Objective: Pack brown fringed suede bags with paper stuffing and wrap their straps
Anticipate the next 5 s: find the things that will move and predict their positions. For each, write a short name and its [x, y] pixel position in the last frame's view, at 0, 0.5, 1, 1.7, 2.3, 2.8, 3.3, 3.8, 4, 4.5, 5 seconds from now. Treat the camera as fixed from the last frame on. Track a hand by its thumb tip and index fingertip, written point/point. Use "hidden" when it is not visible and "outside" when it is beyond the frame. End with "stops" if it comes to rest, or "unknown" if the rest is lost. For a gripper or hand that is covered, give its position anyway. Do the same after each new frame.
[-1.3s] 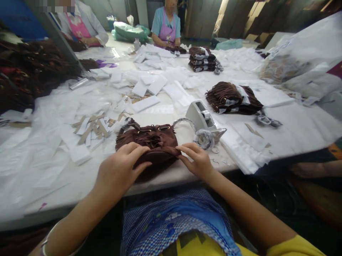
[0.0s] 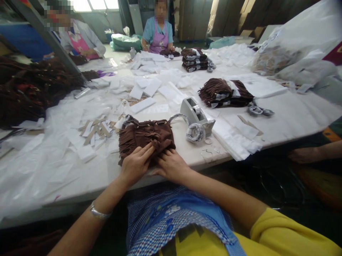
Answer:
brown fringed suede bag: [147, 141] [147, 144] [145, 145] [149, 140] [149, 146] [150, 148] [148, 149] [147, 150] [146, 151] [151, 147] [151, 143]
left hand: [152, 157]/[157, 145] [146, 147]/[149, 143] [145, 145]/[145, 135] [167, 145]/[168, 142] [130, 161]/[123, 155] [138, 153]/[132, 148] [131, 158]/[126, 153] [124, 171]/[125, 169] [126, 169]/[121, 153] [141, 168]/[153, 161] [145, 169]/[156, 152]
right hand: [152, 173]/[153, 158] [165, 147]/[171, 145] [168, 140]/[167, 142] [166, 149]/[170, 142] [169, 146]/[170, 142] [165, 149]/[169, 146] [168, 152]/[168, 150] [173, 153]/[171, 154] [171, 153]/[168, 153] [180, 155]/[177, 150] [169, 145]/[174, 149]

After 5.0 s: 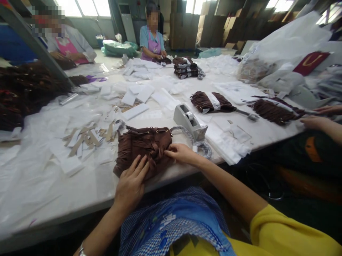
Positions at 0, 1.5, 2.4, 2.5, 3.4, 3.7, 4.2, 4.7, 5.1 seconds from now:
brown fringed suede bag: [145, 151] [148, 154] [149, 155] [149, 155] [154, 158] [151, 159] [148, 155] [152, 162] [151, 164]
left hand: [139, 180]/[150, 161] [128, 168]/[137, 167] [146, 191]/[151, 173] [143, 181]/[149, 167] [158, 152]/[154, 149] [160, 156]/[157, 154] [165, 157]/[173, 141] [164, 153]/[171, 138] [167, 160]/[169, 152]
right hand: [163, 153]/[169, 157] [155, 176]/[147, 156] [158, 167]/[151, 155] [177, 153]/[172, 147] [179, 157]/[180, 156] [170, 159]/[174, 150] [166, 159]/[171, 154] [178, 167]/[176, 162] [179, 168]/[176, 165]

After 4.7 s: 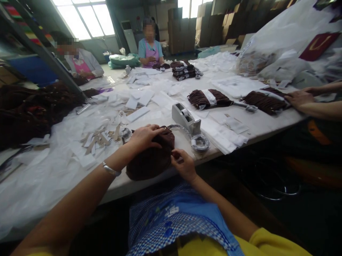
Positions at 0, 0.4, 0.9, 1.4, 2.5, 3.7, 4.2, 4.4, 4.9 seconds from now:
left hand: [161, 145]/[167, 132] [164, 151]/[165, 145] [165, 145]/[170, 139] [141, 172]/[131, 169] [130, 170]/[130, 165] [129, 171]/[126, 171] [129, 172]/[132, 163] [130, 171]/[129, 168] [127, 174]/[127, 168]
right hand: [173, 157]/[172, 153] [174, 158]/[172, 155] [170, 148]/[171, 142] [164, 150]/[166, 147] [171, 154]/[171, 152] [172, 153]/[169, 151] [173, 154]/[167, 150] [177, 152]/[173, 152] [181, 156]/[176, 153]

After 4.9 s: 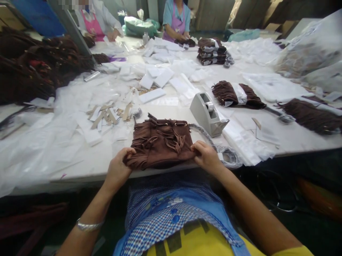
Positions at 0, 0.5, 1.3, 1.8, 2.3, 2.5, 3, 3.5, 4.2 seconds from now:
brown fringed suede bag: [161, 144] [161, 145] [165, 137] [164, 135] [167, 140] [166, 141] [162, 147] [160, 145] [160, 145]
left hand: [134, 161]/[135, 155] [132, 165]/[134, 154] [160, 158]/[167, 150] [158, 151]/[169, 146] [161, 166]/[173, 158] [161, 164]/[175, 158] [166, 178]/[175, 167] [172, 182]/[172, 162] [172, 182]/[172, 161]
right hand: [196, 156]/[192, 152] [190, 151]/[185, 152] [183, 165]/[175, 161] [167, 157]/[165, 157] [191, 163]/[183, 160] [197, 144]/[196, 144] [190, 140]/[191, 141] [188, 137]/[183, 132] [188, 136]/[180, 134]

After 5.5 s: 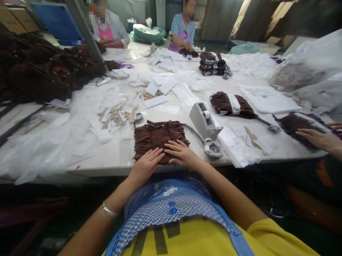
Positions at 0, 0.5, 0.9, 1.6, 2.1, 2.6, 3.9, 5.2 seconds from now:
brown fringed suede bag: [160, 142] [161, 140] [159, 138] [160, 136] [160, 139] [158, 138] [163, 134] [158, 137]
left hand: [162, 164]/[167, 153] [163, 162]/[169, 153] [167, 151]/[172, 142] [169, 142]/[172, 134] [134, 152]/[136, 144] [162, 160]/[167, 152] [167, 150]/[177, 145] [135, 156]/[134, 145]
right hand: [170, 161]/[164, 151] [187, 149]/[185, 139] [184, 146]/[185, 138] [180, 142]/[182, 136] [183, 143]/[179, 137] [184, 144]/[177, 135] [190, 142]/[184, 139] [164, 143]/[159, 136]

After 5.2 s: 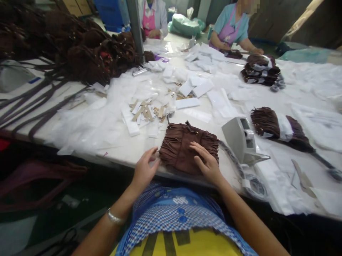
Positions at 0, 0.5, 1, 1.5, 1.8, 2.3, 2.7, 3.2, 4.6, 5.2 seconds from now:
folded white paper strip: [188, 103] [188, 103] [188, 103] [188, 103] [188, 103] [188, 103] [188, 103] [188, 103] [184, 104] [202, 103]
left hand: [160, 161]/[161, 150] [164, 152]/[164, 151] [165, 153]/[171, 147] [165, 150]/[163, 152] [153, 153]/[156, 150] [180, 168]/[192, 164] [185, 172]/[200, 168] [188, 178]/[200, 172] [192, 172]/[199, 163] [183, 172]/[199, 167]
right hand: [195, 157]/[190, 147] [193, 160]/[188, 151] [192, 165]/[188, 153] [192, 168]/[188, 152] [185, 176]/[182, 153] [212, 170]/[206, 154] [218, 168]/[216, 152] [218, 160]/[220, 152] [190, 107]/[187, 98] [215, 108]/[212, 100]

